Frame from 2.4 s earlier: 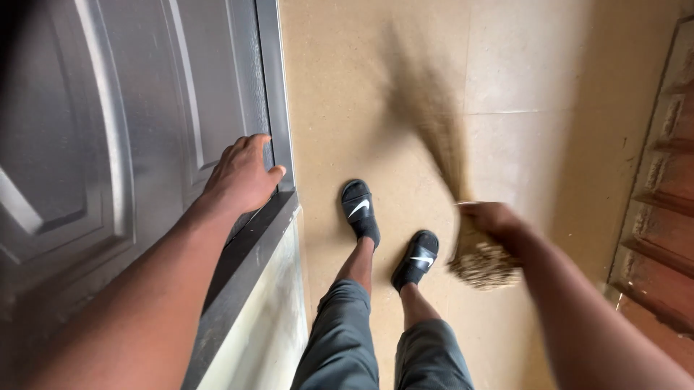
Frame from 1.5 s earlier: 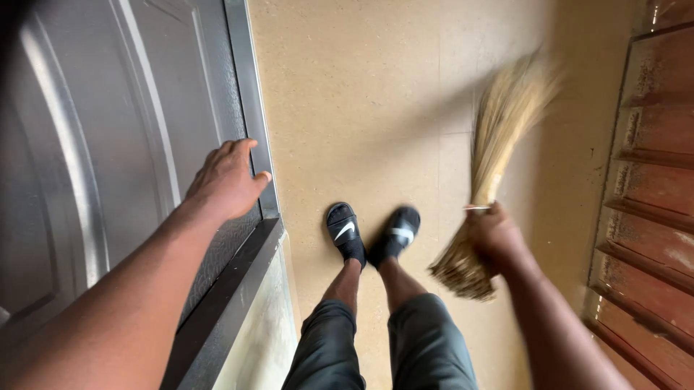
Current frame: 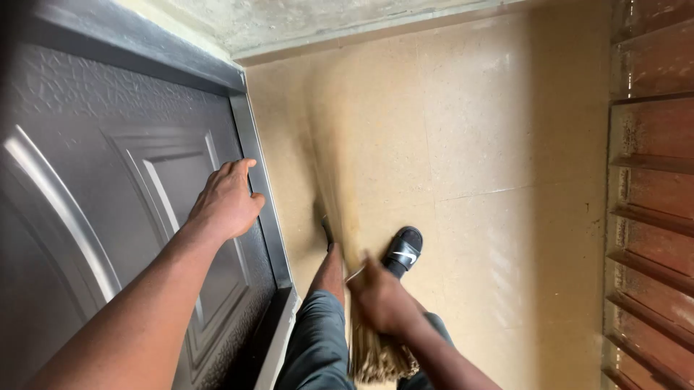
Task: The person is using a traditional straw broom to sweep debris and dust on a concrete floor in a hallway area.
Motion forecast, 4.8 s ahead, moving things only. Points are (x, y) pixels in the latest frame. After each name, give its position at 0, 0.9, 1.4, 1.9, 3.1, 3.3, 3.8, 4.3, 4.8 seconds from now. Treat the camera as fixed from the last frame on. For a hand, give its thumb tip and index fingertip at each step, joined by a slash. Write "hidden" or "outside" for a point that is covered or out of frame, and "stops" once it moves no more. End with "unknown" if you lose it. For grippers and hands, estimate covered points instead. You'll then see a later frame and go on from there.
straw hand broom: (345, 227) (384, 176) (455, 132) (537, 83) (627, 139) (635, 99) (616, 81) (586, 63) (497, 98)
left hand: (256, 196)/(246, 160) (284, 116)/(280, 77) (358, 90)/(352, 48) (432, 69)/(429, 28) (491, 52)/(496, 6) (488, 51)/(496, 6) outside outside outside
right hand: (354, 273)/(373, 251) (393, 215)/(390, 217) (462, 173)/(465, 169) (530, 115)/(520, 121) (641, 142)/(607, 146) (626, 113)/(613, 107) (600, 94)/(592, 94) (568, 77)/(585, 89) (472, 135)/(494, 146)

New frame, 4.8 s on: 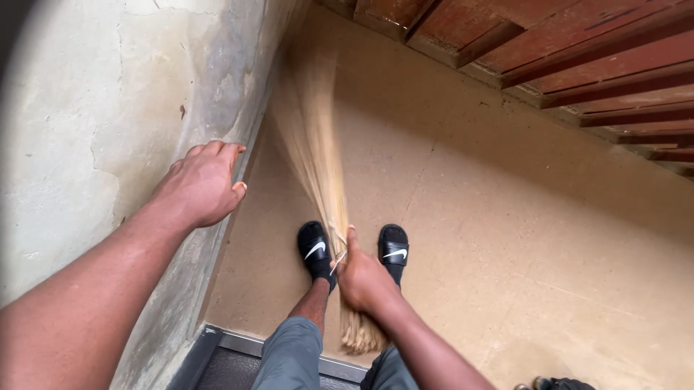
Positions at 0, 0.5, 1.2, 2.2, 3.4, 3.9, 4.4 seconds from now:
straw hand broom: (331, 206) (444, 211) (467, 256) (503, 315) outside (515, 342) (475, 327)
left hand: (239, 187)/(236, 145) (249, 199)/(246, 160) (344, 231)/(343, 190) (439, 248)/(443, 208) (456, 204)/(472, 174) (478, 213)/(494, 182) (503, 230)/(513, 196)
right hand: (346, 256)/(370, 223) (437, 257)/(462, 236) (467, 305)/(486, 276) (503, 373)/(516, 348) (453, 386)/(440, 385) (483, 375)/(474, 367) (458, 350)/(452, 349)

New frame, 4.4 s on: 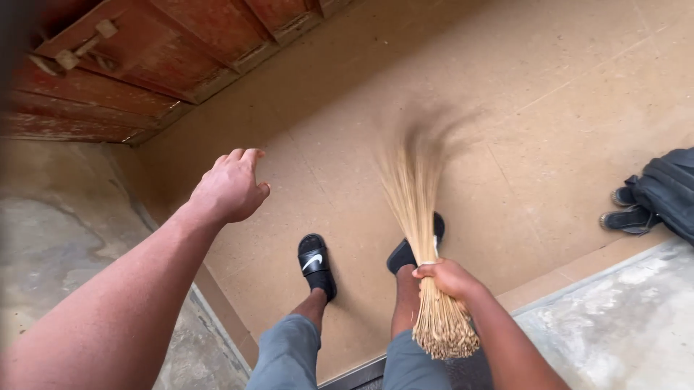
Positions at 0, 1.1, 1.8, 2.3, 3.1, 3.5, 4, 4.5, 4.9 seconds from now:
straw hand broom: (421, 238) (613, 200) (581, 136) (407, 124) (459, 157) (495, 210) (577, 214) (539, 176) (599, 206)
left hand: (263, 186)/(255, 153) (364, 130)/(352, 99) (328, 79)/(321, 48) (306, 87)/(295, 57) (329, 94)/(321, 63) (351, 92)/(343, 60) (351, 81)/(345, 49) (403, 82)/(392, 45) (507, 96)/(498, 57)
right hand: (417, 273)/(418, 274) (586, 223)/(579, 228) (559, 161)/(561, 169) (404, 147)/(411, 151) (460, 207)/(465, 195) (478, 230)/(478, 237) (548, 232)/(546, 238) (534, 228)/(535, 222) (592, 224)/(585, 225)

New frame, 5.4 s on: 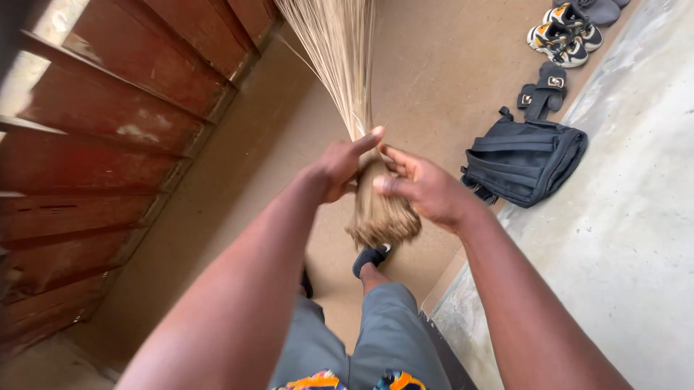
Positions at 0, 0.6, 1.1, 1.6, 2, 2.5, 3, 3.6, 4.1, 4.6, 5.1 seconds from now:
straw hand broom: (359, 125) (321, 86) (327, 120) (366, 125) (472, 192) (421, 204) (432, 205) (486, 175) (483, 155) (397, 194) (561, 114)
left hand: (378, 132)/(370, 153) (351, 83)/(368, 106) (365, 127)/(368, 145) (393, 153)/(371, 146) (326, 161)/(300, 134) (280, 175)/(259, 136) (305, 173)/(280, 139) (282, 185)/(256, 151) (273, 152)/(262, 111) (266, 136)/(252, 101) (273, 108)/(261, 72)
right hand: (381, 178)/(389, 145) (588, 172)/(643, 34) (406, 196)/(397, 155) (408, 221)/(402, 178) (494, 224)/(479, 208) (498, 233)/(477, 217) (452, 225)/(445, 222) (506, 206)/(491, 203) (560, 195)/(529, 184) (458, 201)/(441, 205) (604, 137)/(578, 127)

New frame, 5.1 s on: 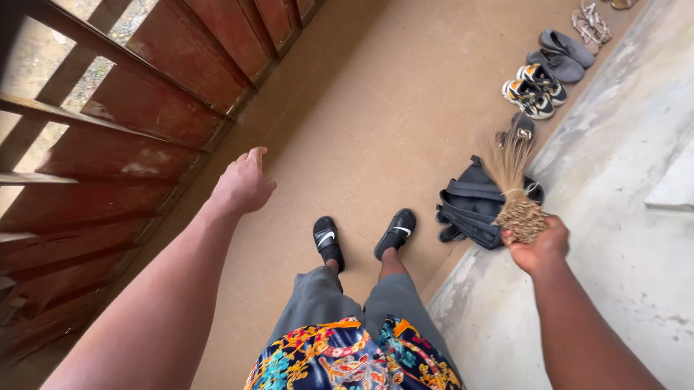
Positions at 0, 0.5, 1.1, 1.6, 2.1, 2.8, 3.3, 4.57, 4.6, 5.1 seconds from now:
straw hand broom: (513, 190) (387, 208) (447, 185) (554, 142) (424, 190) (449, 164) (549, 110) (434, 143) (432, 142) (554, 84)
left hand: (267, 184)/(259, 149) (293, 181)/(279, 150) (330, 171)/(316, 138) (341, 162)/(322, 131) (339, 169)/(318, 139) (333, 125)/(316, 94) (311, 104)/(294, 75) (360, 90)/(342, 62) (363, 88)/(345, 59) (380, 72)/(363, 42)
right hand: (544, 214)/(525, 202) (459, 222)/(438, 220) (477, 199)/(468, 203) (599, 172)/(573, 166) (483, 195)/(469, 202) (486, 176)/(474, 179) (595, 140)/(570, 136) (484, 146)/(468, 148) (486, 148)/(469, 148) (572, 93)/(563, 101)

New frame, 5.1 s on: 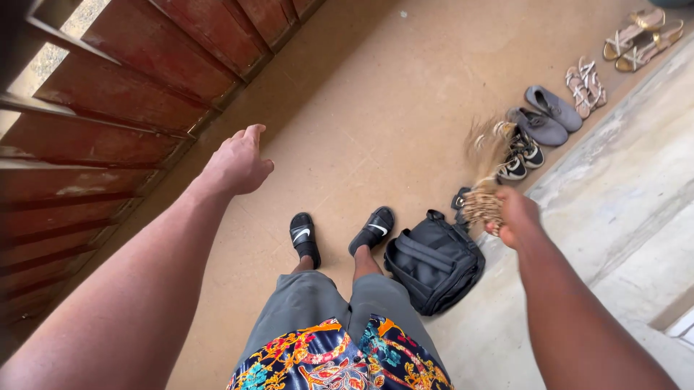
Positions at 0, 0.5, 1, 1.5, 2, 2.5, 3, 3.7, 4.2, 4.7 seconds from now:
straw hand broom: (486, 175) (436, 174) (394, 206) (528, 155) (412, 167) (463, 115) (472, 70) (444, 63) (450, 93) (451, 7)
left hand: (265, 165)/(256, 128) (276, 156)/(264, 120) (301, 169)/(289, 131) (301, 144)/(288, 104) (287, 143)/(272, 106) (269, 132)/(250, 101) (254, 140)/(233, 117) (306, 149)/(273, 135) (321, 183)/(286, 171) (273, 194)/(239, 181)
right hand: (500, 192)/(493, 195) (510, 210)/(489, 199) (426, 234)/(418, 230) (556, 193)/(540, 184) (479, 190)/(459, 182) (488, 124)/(478, 128) (560, 87)/(534, 88) (552, 35)/(522, 46) (482, 92)/(479, 102) outside/(496, 11)

